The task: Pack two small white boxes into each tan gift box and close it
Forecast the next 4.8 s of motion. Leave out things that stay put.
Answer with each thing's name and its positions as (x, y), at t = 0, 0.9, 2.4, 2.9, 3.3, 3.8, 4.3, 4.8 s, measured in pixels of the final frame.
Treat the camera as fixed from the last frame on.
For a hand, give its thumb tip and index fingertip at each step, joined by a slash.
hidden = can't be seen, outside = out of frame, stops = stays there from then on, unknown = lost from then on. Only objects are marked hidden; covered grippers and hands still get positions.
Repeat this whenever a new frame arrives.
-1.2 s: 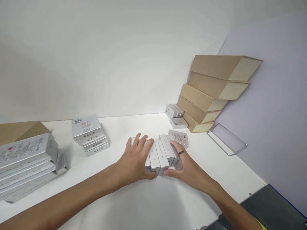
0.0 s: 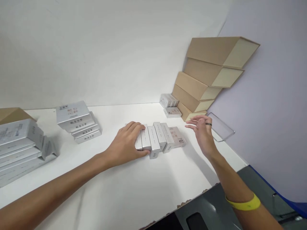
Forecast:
row of small white boxes: (151, 139) (151, 138) (152, 138) (149, 139) (145, 124) (146, 103) (144, 103) (141, 103)
small white box: (176, 137) (183, 129) (175, 138) (173, 137) (165, 122) hidden hidden hidden
small white box: (173, 112) (173, 112) hidden (179, 135) (170, 121) hidden hidden hidden
left hand: (147, 151)/(145, 132) (147, 150)/(145, 132) (147, 151)/(145, 131) (144, 155)/(140, 136) (146, 136)/(143, 124) (149, 108)/(147, 99) (148, 107)/(144, 97) unknown
right hand: (195, 120)/(192, 119) (182, 133)/(181, 119) unknown

